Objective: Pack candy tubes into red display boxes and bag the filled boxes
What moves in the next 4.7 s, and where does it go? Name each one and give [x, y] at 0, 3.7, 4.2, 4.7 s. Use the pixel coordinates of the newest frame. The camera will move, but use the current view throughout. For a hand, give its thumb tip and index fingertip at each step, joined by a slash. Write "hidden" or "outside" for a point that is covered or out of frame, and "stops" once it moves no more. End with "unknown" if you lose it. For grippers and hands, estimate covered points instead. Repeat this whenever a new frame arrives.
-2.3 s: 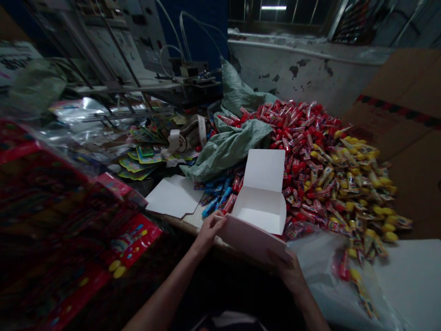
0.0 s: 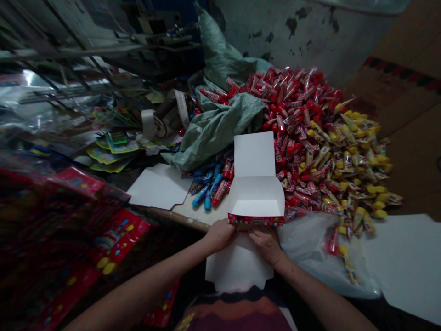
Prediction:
bunch of white-backed insert cards: [239, 261] [234, 256] [235, 258] [227, 253]
left hand: [235, 233]/[237, 232] [221, 226]/[224, 227] [228, 229]/[228, 229] [212, 237]/[217, 238]
right hand: [249, 235]/[245, 235] [244, 228]/[238, 223] unknown

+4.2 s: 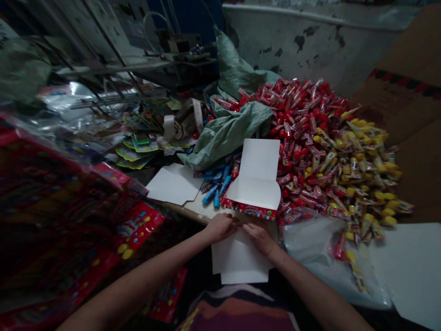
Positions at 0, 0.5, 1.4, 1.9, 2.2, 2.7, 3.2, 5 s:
bunch of white-backed insert cards: [241, 255] [234, 249] [231, 250] [228, 260] [227, 257] [194, 234] [171, 196] [169, 191]
left hand: [235, 227]/[235, 227] [220, 233]/[225, 235] [223, 221]/[224, 223] [225, 226]/[229, 223] [208, 238]/[202, 231] [168, 238]/[171, 238] [146, 200]/[145, 197] unknown

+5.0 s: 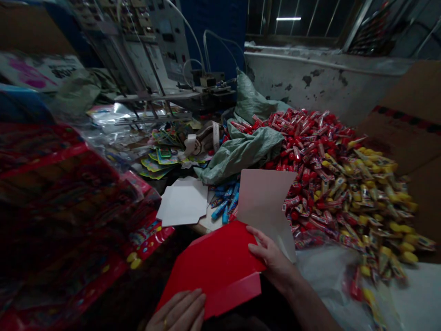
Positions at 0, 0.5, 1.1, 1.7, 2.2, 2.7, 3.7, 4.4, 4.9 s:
red display box with white lid: [265, 213] [253, 207] [244, 211] [258, 228] [269, 206] [270, 208] [265, 214] [261, 209] [262, 214]
red insert card: [214, 271] [351, 259] [348, 264] [341, 264] [279, 265] [271, 262] [265, 251] [258, 234] [257, 236]
right hand: [249, 244]/[244, 229] [391, 275]/[394, 257] [389, 283]/[391, 265] [383, 279]/[382, 263] [316, 266]/[310, 245] [296, 256]/[290, 238] [284, 238]/[277, 235] [275, 255]/[273, 238] [282, 268]/[270, 249]

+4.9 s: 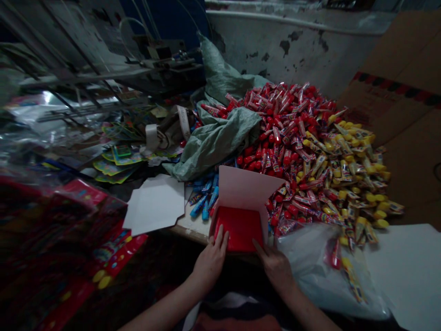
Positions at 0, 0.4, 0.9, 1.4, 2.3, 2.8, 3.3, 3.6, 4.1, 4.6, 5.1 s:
red display box with white lid: [243, 206] [240, 207] [252, 208] [244, 207] stops
red insert card: [239, 230] [238, 230] [245, 233] [235, 239] stops
blue candy tube: hidden hidden hidden [207, 183] [233, 208] [224, 209] [219, 209] stops
blue candy tube: hidden hidden hidden [203, 208] [209, 215] [210, 225] [204, 222] [217, 227] [246, 217] [232, 207] [236, 203]
blue candy tube: hidden hidden hidden [194, 204] [201, 217] [202, 227] [194, 225] [206, 226] [214, 218] [217, 212] [226, 206]
blue candy tube: hidden hidden hidden hidden [199, 218] [201, 227] [191, 225] [204, 225] [210, 226] [212, 219] [222, 214]
left hand: [215, 249]/[227, 234] [234, 244]/[228, 237] [254, 240]/[249, 216] [200, 214]/[194, 205] [209, 221]/[204, 217] [211, 232]/[206, 227] [202, 230]/[199, 224] [214, 234]/[213, 226] [216, 231]/[215, 223] [214, 222]/[218, 215] [220, 220]/[231, 214]
right hand: [267, 255]/[254, 240] [261, 255]/[251, 243] [262, 260]/[256, 252] [210, 197]/[207, 192] [237, 209]/[239, 205] [226, 212]/[226, 206] [222, 214]/[221, 211] [222, 244]/[221, 223] [244, 220]/[248, 213] [229, 210]/[234, 207] [233, 206]/[236, 204]

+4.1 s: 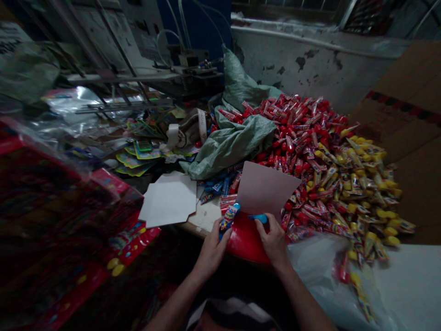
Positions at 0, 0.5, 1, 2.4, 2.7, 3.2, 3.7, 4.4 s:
blue candy tube: [259, 219] [244, 208] [250, 205] hidden hidden [243, 211] stops
blue candy tube: [231, 216] [235, 210] [242, 206] [247, 210] [246, 212] [231, 219] stops
blue candy tube: [225, 223] [228, 217] [235, 214] hidden hidden hidden hidden hidden
blue candy tube: hidden hidden hidden hidden hidden [217, 186] [216, 197] [247, 214]
blue candy tube: hidden hidden hidden hidden hidden hidden [225, 192] [218, 201]
left hand: [231, 229]/[229, 221] [229, 220]/[233, 214] [233, 220]/[244, 214] [234, 214]/[238, 219] [238, 219]/[239, 220] [221, 186]/[211, 181] [214, 202]/[215, 198] [211, 211]/[214, 207]
right hand: [258, 221]/[260, 216] [241, 211]/[246, 208] [246, 208]/[248, 206] [242, 217]/[243, 213] [242, 217]/[242, 212] [249, 233]/[247, 221] [243, 233]/[238, 226] [252, 211]/[255, 205]

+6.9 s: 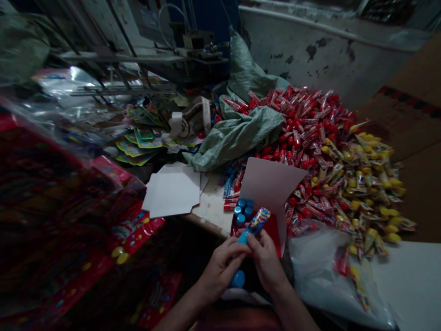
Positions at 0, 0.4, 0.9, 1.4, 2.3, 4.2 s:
blue candy tube: [254, 226] [262, 234] [248, 222] stops
blue candy tube: [238, 279] [216, 293] [220, 269] [233, 261] [247, 236] [240, 239]
blue candy tube: [228, 182] [228, 182] [228, 182] [228, 182] [228, 182] [221, 176]
left hand: [245, 255]/[252, 258] [217, 256]/[229, 267] [223, 254]/[227, 243] [243, 241]/[236, 228] [238, 247]/[235, 234] [221, 188]/[221, 178]
right hand: [251, 232]/[246, 226] [265, 235]/[261, 231] [248, 228]/[246, 230] [236, 254]/[235, 229] [252, 238]/[246, 228] [265, 237]/[260, 230]

